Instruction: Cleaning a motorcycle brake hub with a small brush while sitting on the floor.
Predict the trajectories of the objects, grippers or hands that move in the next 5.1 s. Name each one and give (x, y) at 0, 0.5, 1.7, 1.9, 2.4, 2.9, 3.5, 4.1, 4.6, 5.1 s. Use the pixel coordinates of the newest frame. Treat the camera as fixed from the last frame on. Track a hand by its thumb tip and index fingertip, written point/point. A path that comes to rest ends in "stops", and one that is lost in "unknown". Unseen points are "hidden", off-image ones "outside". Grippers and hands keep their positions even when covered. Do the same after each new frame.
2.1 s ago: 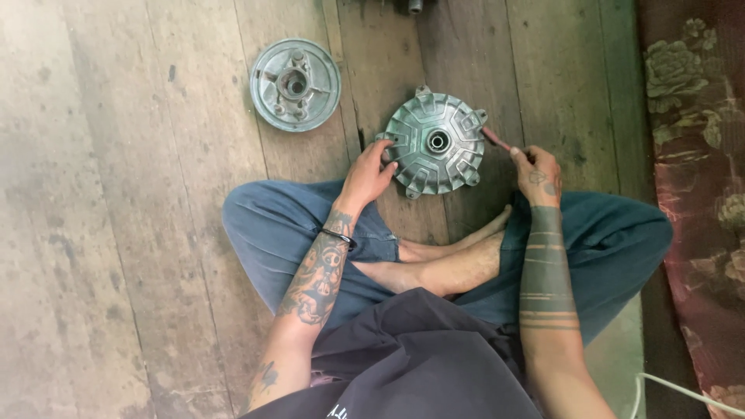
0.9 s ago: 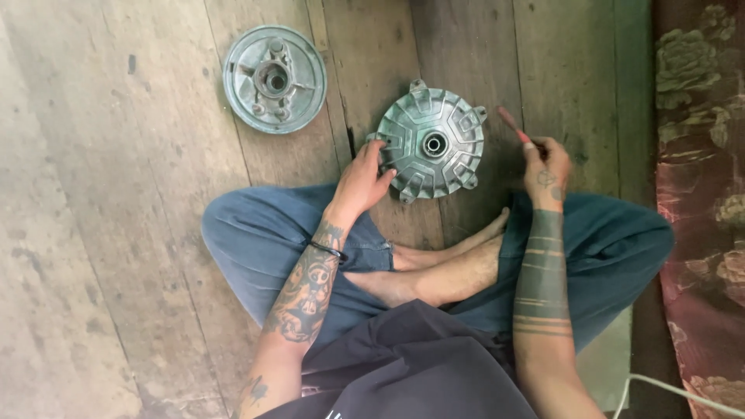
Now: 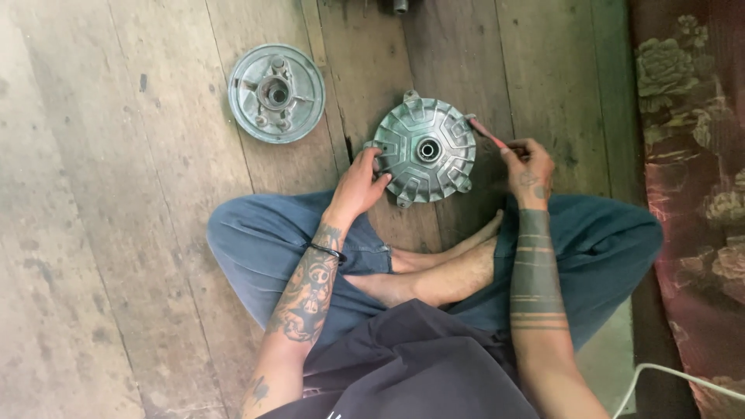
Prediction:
small red-handled brush: (495, 140) (462, 154) (457, 150) (456, 149) (441, 160) (449, 151) (477, 147) (478, 165) (473, 168) (484, 156)
left hand: (389, 177)/(379, 153) (383, 174)/(377, 152) (380, 174)/(376, 153) (381, 174)/(375, 153) (379, 174)/(375, 153) (381, 175)/(374, 153) (376, 174)/(374, 152) stops
right hand: (505, 152)/(510, 146) (472, 163)/(475, 159) (473, 158)/(474, 164) (471, 159)/(472, 162) (452, 169)/(455, 164) (461, 161)/(464, 155) (487, 157)/(495, 152) (491, 171)/(499, 166) (485, 170)/(490, 165) (495, 161)/(507, 158)

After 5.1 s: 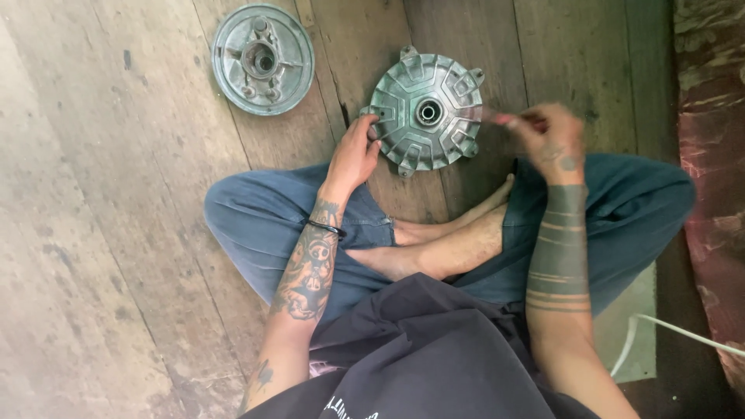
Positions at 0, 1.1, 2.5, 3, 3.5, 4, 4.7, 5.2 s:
small red-handled brush: (498, 118) (478, 121) (488, 97) (485, 100) (482, 102) (470, 104) (481, 101) (482, 101)
right hand: (510, 123)/(524, 119) (489, 128)/(503, 128) (499, 108)/(510, 112) (495, 109)/(506, 113) (491, 112)/(501, 117) (481, 114)/(491, 118) (495, 110)/(502, 119) (496, 112)/(503, 121)

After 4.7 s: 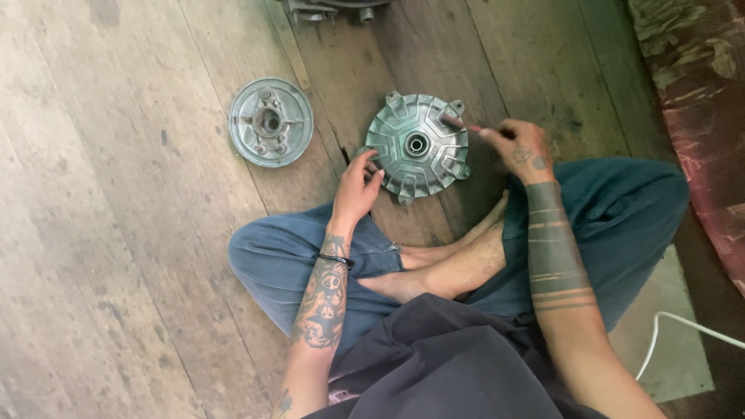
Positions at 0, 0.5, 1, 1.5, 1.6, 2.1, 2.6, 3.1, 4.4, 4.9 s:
small red-handled brush: (471, 127) (472, 126) (469, 129) (490, 127) (478, 136) (501, 131) (492, 135) (492, 135) (457, 136) (472, 127)
right hand: (485, 133)/(494, 140) (486, 135)/(497, 142) (483, 135)/(493, 139) (497, 136)/(512, 137) (488, 142)/(499, 142) (510, 137)/(527, 142) (504, 141)/(516, 146) (501, 140)/(513, 147) (457, 143)/(454, 132) (474, 134)/(473, 123)

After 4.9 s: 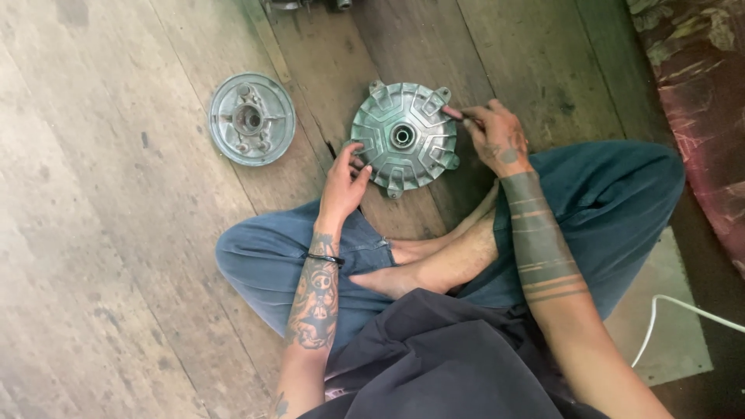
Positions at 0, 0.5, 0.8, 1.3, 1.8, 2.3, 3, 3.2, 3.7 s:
right hand: (466, 125)/(464, 113) (461, 128)/(460, 119) (464, 126)/(463, 119) (460, 126)/(458, 118) (468, 124)/(464, 118) (472, 122)/(469, 117) (470, 121)/(470, 116) (455, 132)/(456, 125) (463, 124)/(464, 117)

